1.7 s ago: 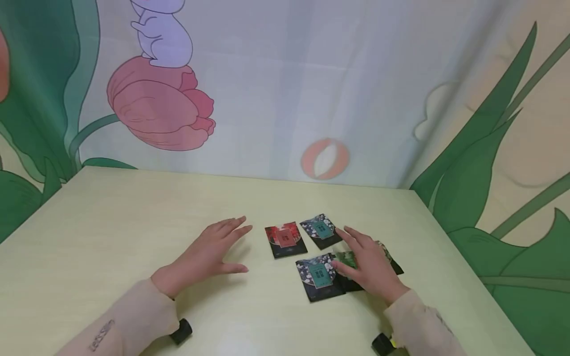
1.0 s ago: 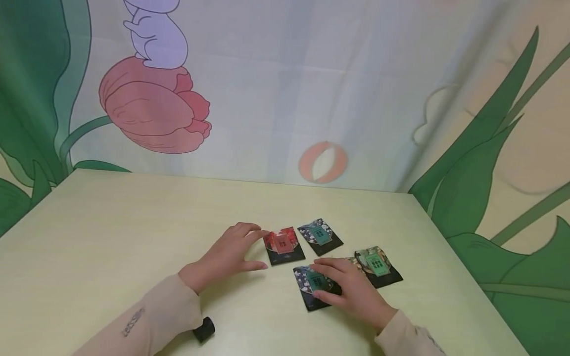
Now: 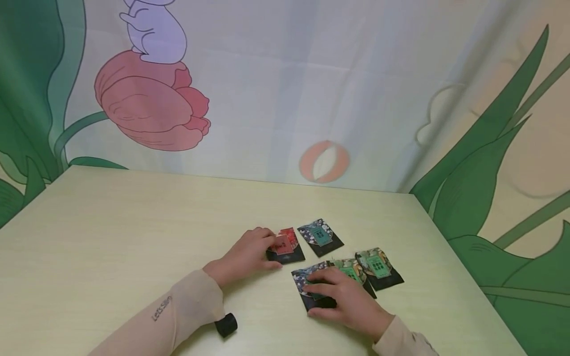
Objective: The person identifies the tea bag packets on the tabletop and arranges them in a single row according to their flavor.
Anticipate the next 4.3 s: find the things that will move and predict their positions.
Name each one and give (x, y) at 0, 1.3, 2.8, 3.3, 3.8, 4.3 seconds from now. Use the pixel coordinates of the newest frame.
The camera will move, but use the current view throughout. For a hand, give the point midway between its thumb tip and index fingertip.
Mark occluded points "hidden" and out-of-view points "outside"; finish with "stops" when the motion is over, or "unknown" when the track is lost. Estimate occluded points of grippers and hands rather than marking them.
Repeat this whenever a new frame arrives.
red and black tea packet: (284, 246) (274, 251) (242, 271) (232, 277) (227, 283) (224, 284)
left hand: (282, 248) (272, 253) (239, 273) (230, 281) (225, 286) (222, 289)

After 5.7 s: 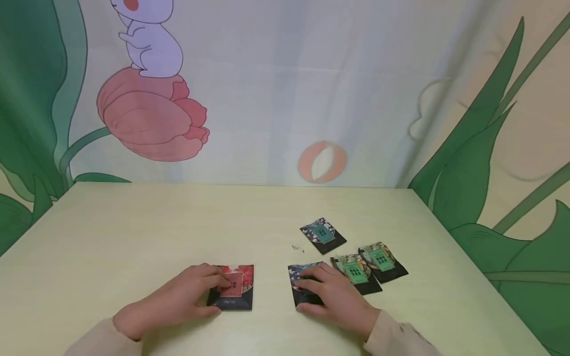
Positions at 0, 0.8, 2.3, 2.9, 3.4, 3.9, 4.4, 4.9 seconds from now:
blue floral tea packet: (311, 286) (284, 286) (273, 285) stops
blue floral tea packet: (323, 235) (323, 235) (323, 235) (323, 235) (323, 235) (321, 237) (318, 237) (312, 241)
right hand: (294, 286) (266, 285) (262, 278) (300, 246) (319, 238) (316, 240) (312, 243) (308, 248)

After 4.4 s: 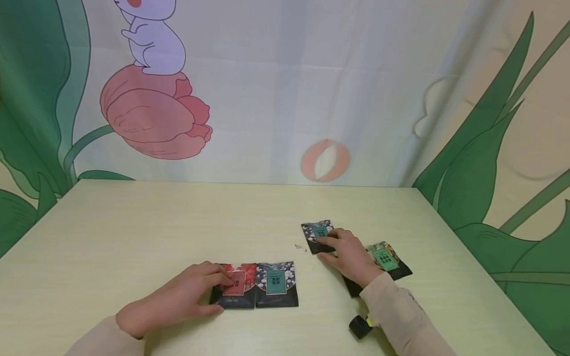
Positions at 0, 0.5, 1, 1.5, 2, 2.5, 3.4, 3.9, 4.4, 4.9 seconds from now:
blue floral tea packet: (321, 236) (315, 241) (311, 249) (311, 261) (312, 272) (316, 279) stops
right hand: (315, 242) (311, 247) (305, 257) (304, 269) (304, 280) (305, 290) (309, 281) (324, 268) (343, 269) (347, 274)

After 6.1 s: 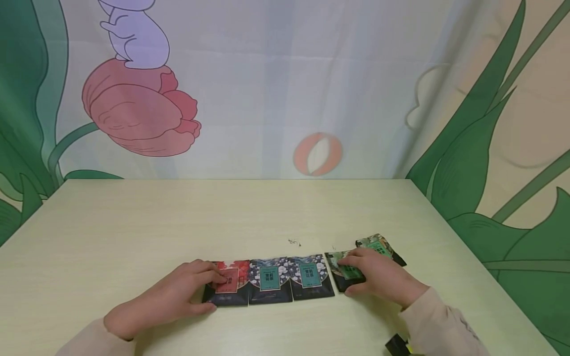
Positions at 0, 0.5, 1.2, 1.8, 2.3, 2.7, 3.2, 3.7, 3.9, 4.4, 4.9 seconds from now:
right hand: (338, 270) (337, 272) (336, 272) (336, 262) (348, 253) (359, 249) (364, 247) (364, 246) (363, 247) (364, 251) (363, 256)

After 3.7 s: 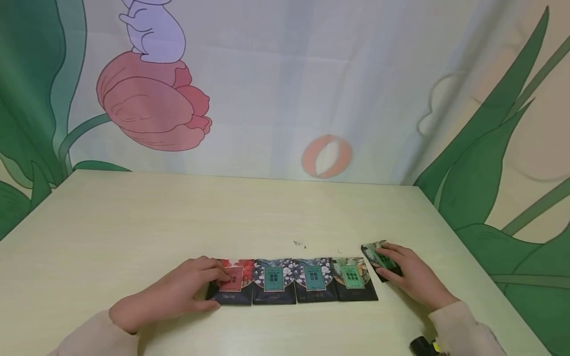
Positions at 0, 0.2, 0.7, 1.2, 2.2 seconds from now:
green and black tea packet: (386, 260) (386, 261) (385, 265) (386, 271) (389, 276)
right hand: (369, 253) (369, 253) (369, 257) (369, 263) (369, 266)

